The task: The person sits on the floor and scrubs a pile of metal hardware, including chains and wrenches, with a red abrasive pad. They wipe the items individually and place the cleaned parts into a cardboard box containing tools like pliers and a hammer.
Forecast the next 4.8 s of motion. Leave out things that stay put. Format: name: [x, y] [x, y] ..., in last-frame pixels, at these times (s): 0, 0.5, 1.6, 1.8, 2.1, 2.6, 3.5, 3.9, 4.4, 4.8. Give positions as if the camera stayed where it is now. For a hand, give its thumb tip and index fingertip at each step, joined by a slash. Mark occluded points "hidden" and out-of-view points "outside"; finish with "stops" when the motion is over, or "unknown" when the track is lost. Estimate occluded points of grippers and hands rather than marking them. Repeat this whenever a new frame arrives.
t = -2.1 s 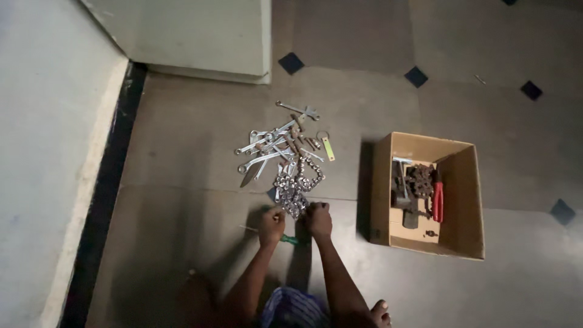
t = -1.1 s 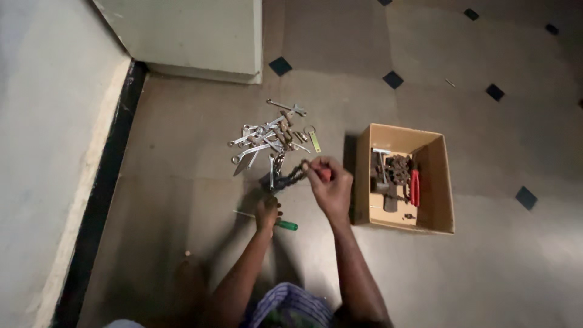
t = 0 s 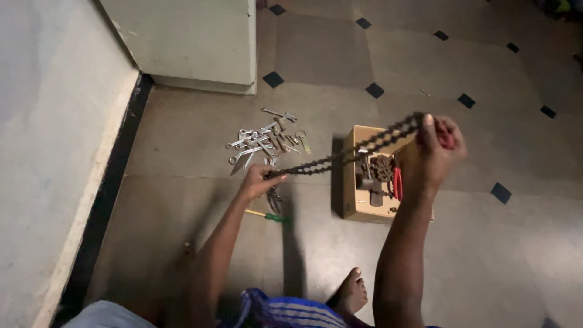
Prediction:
metal roller chain: [328, 162] [315, 167] [308, 171] [306, 178] [301, 179] [294, 186] [276, 173] [291, 181] [280, 168] [262, 159]
red abrasive pad: [444, 136] [387, 166] [328, 171] [326, 172] [327, 176] [321, 167] [279, 184] [292, 149] [312, 160] [290, 166]
left hand: [284, 178]/[279, 175] [283, 153]/[279, 151] [321, 159]/[305, 145] [322, 157]/[301, 140] [292, 130]/[297, 136] [278, 150]/[304, 166] [258, 152]/[271, 156] [280, 154]/[285, 155] [256, 144]/[255, 152] [234, 146]/[244, 148]
right hand: [427, 118]/[432, 121] [395, 158]/[391, 157] [310, 169]/[315, 162] [310, 169]/[313, 163] [307, 170]/[309, 170] [304, 157]/[307, 166] [281, 186]/[276, 183] [300, 162]/[296, 148] [320, 170]/[317, 158] [304, 180]/[287, 166]

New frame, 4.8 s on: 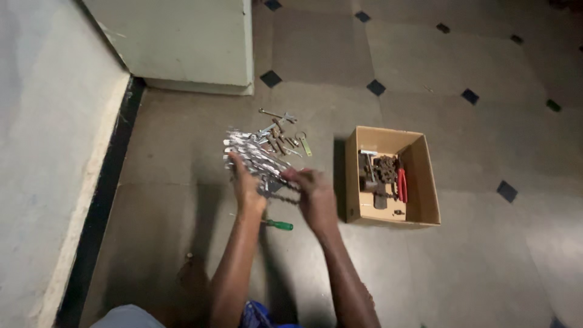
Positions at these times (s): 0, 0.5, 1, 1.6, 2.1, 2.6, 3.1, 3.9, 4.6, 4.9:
metal roller chain: [261, 167] [264, 169] [286, 180] [290, 186] [297, 191] [294, 186] [282, 183] [284, 171] [281, 186] [284, 187]
red abrasive pad: [291, 174] [315, 174] [308, 180] [312, 169] [314, 166] [343, 155] hidden hidden [281, 185] [283, 179]
left hand: [232, 154]/[242, 154] [225, 160]/[252, 147] [260, 151]/[288, 155] [260, 159]/[299, 161] [271, 165]/[296, 163] [265, 162]/[298, 164] [250, 159]/[280, 157] [294, 172]/[298, 172] [278, 177]/[284, 170] [275, 169]/[284, 165]
right hand: [305, 188]/[288, 175] [318, 178]/[311, 178] [318, 180]/[309, 180] [337, 164]/[317, 160] [322, 171]/[323, 155] [351, 164]/[343, 153] [321, 183]/[308, 178] [294, 188]/[296, 178] [309, 279]/[301, 261] [306, 275]/[298, 253]

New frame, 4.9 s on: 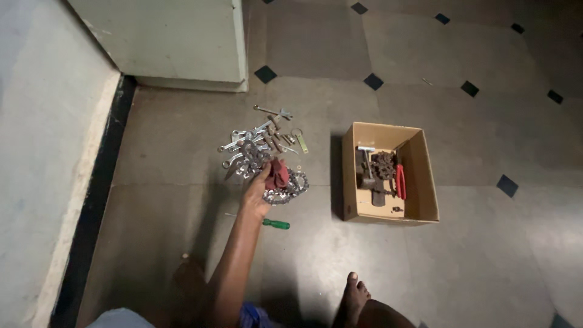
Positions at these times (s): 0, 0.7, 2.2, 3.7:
metal roller chain: [278, 182] [276, 166] [289, 175] [275, 176]
red abrasive pad: [277, 175] [278, 174] [277, 173] [327, 172]
left hand: [269, 164]/[278, 160] [250, 151]/[280, 155] [260, 160]/[281, 170] [232, 164]/[257, 156]
right hand: [297, 273]/[289, 251] [277, 201]/[263, 177] [282, 199]/[274, 177] [330, 177]/[324, 164]

